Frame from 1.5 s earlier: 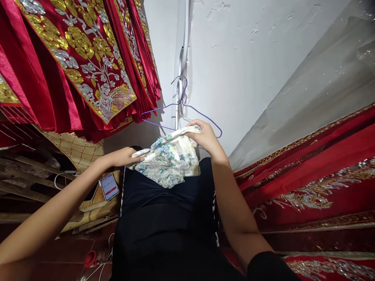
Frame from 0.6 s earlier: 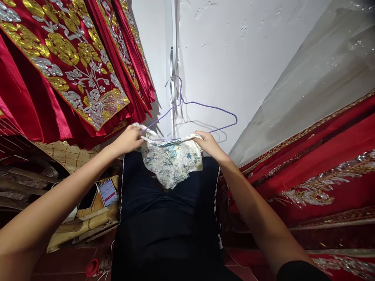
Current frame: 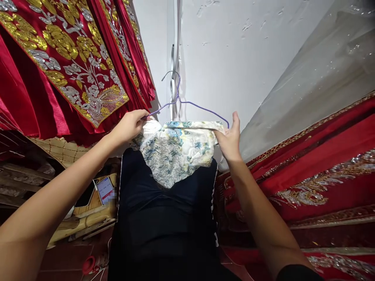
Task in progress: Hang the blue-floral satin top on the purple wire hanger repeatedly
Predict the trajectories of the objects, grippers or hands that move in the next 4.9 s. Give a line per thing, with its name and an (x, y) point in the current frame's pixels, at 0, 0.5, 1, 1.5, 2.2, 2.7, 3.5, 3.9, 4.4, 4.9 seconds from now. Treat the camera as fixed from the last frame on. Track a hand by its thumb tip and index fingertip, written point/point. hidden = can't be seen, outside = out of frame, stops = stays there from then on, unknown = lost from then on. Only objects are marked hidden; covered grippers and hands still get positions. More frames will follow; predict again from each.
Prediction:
blue-floral satin top: (175, 151) (178, 150) (180, 147) (188, 142) (141, 160) (173, 145) (184, 146) (174, 144) (175, 140) (176, 145)
purple wire hanger: (183, 114) (178, 114) (176, 115) (197, 103) (137, 134) (166, 112) (176, 118) (167, 112) (174, 103) (173, 116)
left hand: (142, 123)/(150, 122) (139, 112)/(137, 113) (144, 115)/(146, 117) (154, 96)/(155, 98) (133, 123)/(133, 130) (152, 104)/(156, 101) (156, 150)/(156, 143) (157, 149)/(161, 144) (165, 147)/(168, 140) (169, 162)/(170, 165)
right hand: (212, 128)/(230, 111) (218, 138)/(216, 138) unknown

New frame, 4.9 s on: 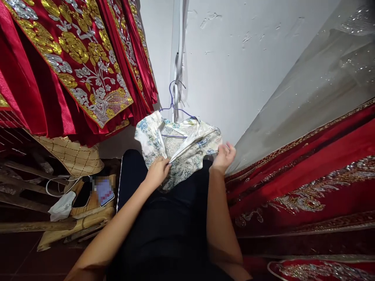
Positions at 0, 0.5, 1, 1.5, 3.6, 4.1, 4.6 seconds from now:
blue-floral satin top: (178, 148) (173, 146) (174, 146) (174, 145) (158, 163) (166, 180) (176, 174)
left hand: (170, 165)/(170, 168) (171, 171)/(178, 166) (169, 163)/(158, 159) (170, 113)/(154, 106) (128, 131)/(131, 133) (171, 160)/(171, 161) (167, 163)/(159, 172)
right hand: (221, 145)/(224, 143) (170, 172)/(171, 172) (169, 171)/(169, 174) (169, 167)/(172, 172) (180, 160)/(180, 163) (171, 152)/(165, 163) (176, 161)/(172, 158)

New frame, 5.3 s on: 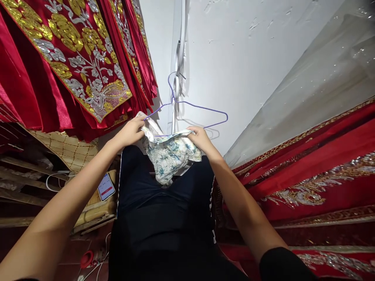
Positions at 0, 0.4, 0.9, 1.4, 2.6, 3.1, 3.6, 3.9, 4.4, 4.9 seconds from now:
blue-floral satin top: (171, 154) (179, 148) (179, 143) (177, 145) (173, 149) (143, 206) (176, 133) (170, 141) (163, 143) (166, 141)
purple wire hanger: (179, 116) (180, 110) (175, 107) (173, 109) (144, 116) hidden (191, 91) (177, 104) (176, 113) (176, 113)
left hand: (144, 132)/(146, 131) (145, 120)/(156, 115) (139, 109)/(138, 106) (139, 117)/(139, 119) (144, 126)/(146, 127) (181, 136)/(171, 139) (144, 133)/(151, 136) (151, 143)/(150, 140) (153, 153)/(152, 149) (159, 160)/(143, 151)
right hand: (186, 134)/(182, 136) (212, 130)/(226, 113) (213, 126)/(213, 130) (223, 118)/(213, 120) (205, 136)/(185, 132) (185, 135)/(184, 137) unknown

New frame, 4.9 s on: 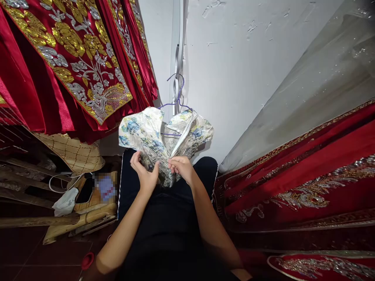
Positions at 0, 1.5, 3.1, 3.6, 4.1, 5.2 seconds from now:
blue-floral satin top: (166, 142) (176, 142) (181, 170) (163, 161) (168, 158) (182, 149)
purple wire hanger: (175, 116) (175, 116) (175, 116) (175, 116) (187, 118) (180, 108)
left hand: (159, 162)/(144, 153) (140, 140)/(141, 146) (175, 159)/(169, 168) (132, 152)/(130, 156) (140, 130)/(137, 134) (150, 111)/(153, 106)
right hand: (168, 160)/(169, 167) (170, 145)/(170, 153) (181, 163)/(183, 161) (181, 135)/(181, 138) (191, 141)/(187, 141) (203, 114)/(199, 117)

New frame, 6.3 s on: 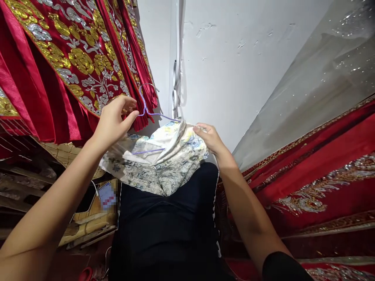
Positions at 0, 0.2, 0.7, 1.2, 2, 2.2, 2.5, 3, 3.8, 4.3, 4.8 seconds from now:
blue-floral satin top: (161, 159) (170, 144) (179, 152) (170, 149) (172, 149) (174, 149) (175, 150) (177, 148) (175, 153) (177, 148) (188, 155)
purple wire hanger: (148, 129) (165, 107) (172, 126) (174, 123) (174, 123) (174, 123) (174, 123) (174, 123) (174, 123) (174, 123) (184, 128)
left hand: (140, 113)/(139, 106) (147, 123)/(150, 116) (176, 165)/(174, 167) (167, 167)/(173, 163) (165, 158)/(159, 149) (166, 136)/(158, 131) (152, 95)/(146, 94) (175, 142)/(172, 146) (179, 126)/(177, 130) (178, 154)/(175, 157) (157, 124)/(156, 123)
right hand: (192, 128)/(191, 131) (206, 111)/(206, 113) (225, 133)/(220, 134) (167, 174)/(170, 171) (166, 167)/(169, 168) (170, 164)/(175, 167) (178, 172)/(184, 176) (169, 178)/(174, 180) (184, 134)/(183, 125) (197, 111)/(194, 115) (231, 152)/(225, 153)

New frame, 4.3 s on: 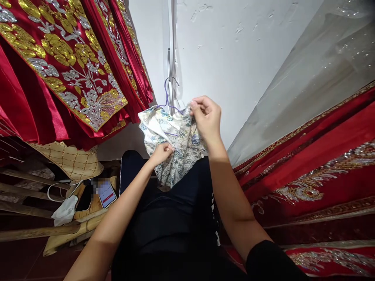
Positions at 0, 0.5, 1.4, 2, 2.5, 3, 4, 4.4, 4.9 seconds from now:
blue-floral satin top: (173, 143) (186, 150) (167, 164) (177, 161) (163, 156) (167, 161) (174, 147) (173, 139) (167, 189)
purple wire hanger: (168, 112) (180, 121) (167, 120) (167, 120) (167, 120) (174, 120) (165, 114) (156, 102) (151, 142)
left hand: (176, 149)/(173, 152) (152, 119)/(151, 117) (177, 168)/(176, 168) (161, 168)/(154, 173) (133, 145)/(135, 145) (140, 124)/(147, 120) (137, 119)/(131, 127) (140, 107)/(141, 106) (165, 142)/(163, 139)
right hand: (193, 102)/(190, 107) (229, 144)/(223, 146) unknown

